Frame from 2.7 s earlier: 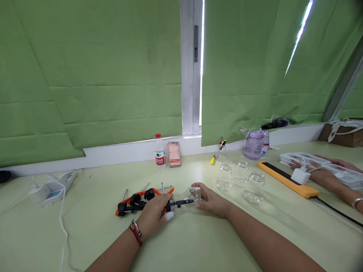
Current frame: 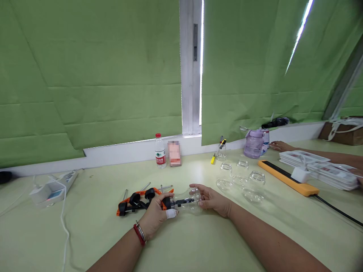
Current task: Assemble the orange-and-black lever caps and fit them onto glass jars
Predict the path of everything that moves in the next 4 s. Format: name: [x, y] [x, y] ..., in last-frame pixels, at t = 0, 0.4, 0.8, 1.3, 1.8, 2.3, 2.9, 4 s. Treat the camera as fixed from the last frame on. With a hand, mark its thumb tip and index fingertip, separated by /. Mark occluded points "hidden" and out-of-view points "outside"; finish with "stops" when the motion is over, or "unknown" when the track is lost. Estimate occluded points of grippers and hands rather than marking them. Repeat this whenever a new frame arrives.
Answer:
right hand: [199, 204]/[191, 186] [196, 193]/[190, 192] [198, 198]/[191, 191] [199, 203]/[191, 185] [196, 194]/[195, 201] [199, 205]/[192, 187] [199, 205]/[192, 184] [198, 202]/[192, 189]

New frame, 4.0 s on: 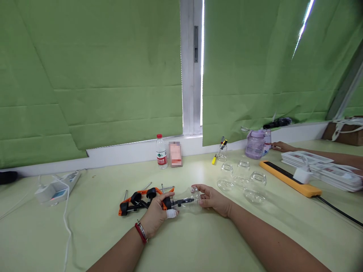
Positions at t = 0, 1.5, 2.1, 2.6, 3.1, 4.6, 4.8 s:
right hand: [199, 202]/[193, 189] [199, 208]/[192, 185] [196, 194]/[196, 201] [199, 209]/[191, 188] [199, 203]/[192, 191] [196, 198]/[194, 199] [197, 190]/[196, 204]

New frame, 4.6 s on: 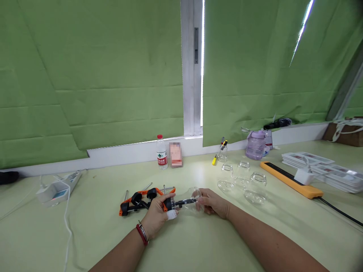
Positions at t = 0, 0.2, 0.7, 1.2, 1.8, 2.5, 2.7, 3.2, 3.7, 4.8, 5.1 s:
clear glass jar: [192, 201] [192, 200] [191, 199] [190, 198] [192, 199] [191, 199] [192, 199] [190, 196] [190, 199] [196, 189] [199, 183]
orange-and-black lever cap: [168, 204] [168, 204] [167, 203] [167, 202] [168, 204] [168, 203] [169, 203] [167, 202] [168, 203] [187, 172] [199, 168]
left hand: [179, 213]/[177, 195] [179, 213]/[177, 195] [179, 212]/[176, 194] [178, 211]/[176, 194] [179, 212]/[177, 195] [179, 212]/[176, 193] [181, 213]/[177, 194] [179, 210]/[175, 193] [180, 211]/[176, 193] [169, 202]/[167, 185] [159, 197]/[161, 185]
right hand: [197, 198]/[194, 199] [198, 191]/[196, 204] [197, 196]/[191, 192] [198, 198]/[192, 183] [197, 189]/[193, 196] [196, 196]/[192, 192] [197, 193]/[194, 195] [197, 200]/[192, 183] [196, 199]/[192, 187] [194, 196]/[198, 179] [197, 189]/[204, 176]

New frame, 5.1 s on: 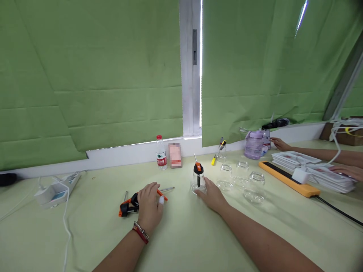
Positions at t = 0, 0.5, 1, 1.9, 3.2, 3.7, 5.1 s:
clear glass jar: [198, 184] [200, 180] [205, 172] stops
orange-and-black lever cap: [199, 168] [200, 167] [205, 158] stops
clear glass jar: [225, 178] [225, 178] [225, 178] [222, 178] [199, 187] [201, 185] [197, 192]
orange-and-black lever cap: [157, 194] [154, 194] [156, 195] [161, 203] [157, 206] [160, 205] [157, 200]
orange-and-black lever cap: [135, 199] [135, 199] [135, 199] [135, 199] [127, 198] stops
orange-and-black lever cap: [124, 209] [124, 209] [124, 209] [124, 209] [112, 213] stops
left hand: [158, 197]/[161, 186] [156, 202]/[157, 191] [158, 201]/[161, 193] [169, 205]/[167, 192] [166, 210]/[162, 193] [170, 211]/[167, 195] [165, 208]/[165, 197]
right hand: [197, 189]/[203, 177] [196, 197]/[191, 184] [198, 194]/[197, 180] [218, 175]/[230, 163] [203, 200]/[202, 182] [203, 196]/[204, 178] [202, 191]/[201, 181]

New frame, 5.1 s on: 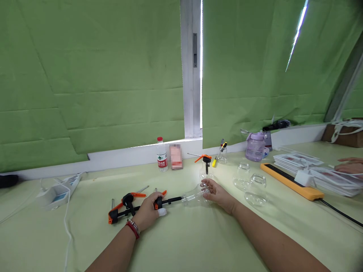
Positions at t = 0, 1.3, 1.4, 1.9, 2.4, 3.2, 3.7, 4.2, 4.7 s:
clear glass jar: [199, 194] [189, 202] [189, 202] [190, 203] [188, 204] [187, 206] [188, 207] stops
orange-and-black lever cap: [158, 202] [166, 206] [166, 206] [167, 211] [165, 211] [164, 208] [164, 209] [165, 209] [167, 211]
left hand: [166, 211]/[166, 199] [177, 216]/[176, 201] [177, 216]/[176, 200] [168, 195]/[166, 197] [169, 194]/[169, 204] [167, 192]/[171, 207] [166, 192]/[168, 207] [168, 194]/[169, 208] [170, 194]/[171, 208]
right hand: [204, 194]/[202, 183] [196, 211]/[194, 193] [196, 211]/[194, 193] [195, 211]/[194, 194] [194, 209]/[192, 191] [191, 219]/[192, 195] [193, 221]/[191, 194] [194, 221]/[191, 194] [194, 210]/[192, 197]

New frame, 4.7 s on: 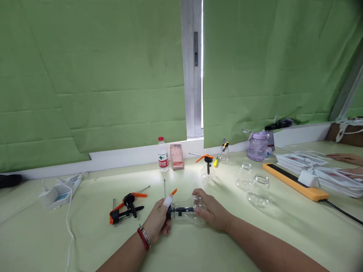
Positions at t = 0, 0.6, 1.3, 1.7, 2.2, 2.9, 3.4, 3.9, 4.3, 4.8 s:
left hand: [171, 194]/[172, 209] [179, 202]/[175, 209] [175, 200]/[173, 204] [171, 196]/[172, 207] [166, 192]/[170, 204] stops
right hand: [196, 210]/[193, 197] [197, 201]/[194, 201] [199, 213]/[192, 189] [198, 204]/[192, 198] [198, 213]/[192, 188] [198, 206]/[193, 202] [199, 195]/[192, 203] [198, 203]/[192, 202] [198, 200]/[191, 196] [198, 214]/[191, 193]

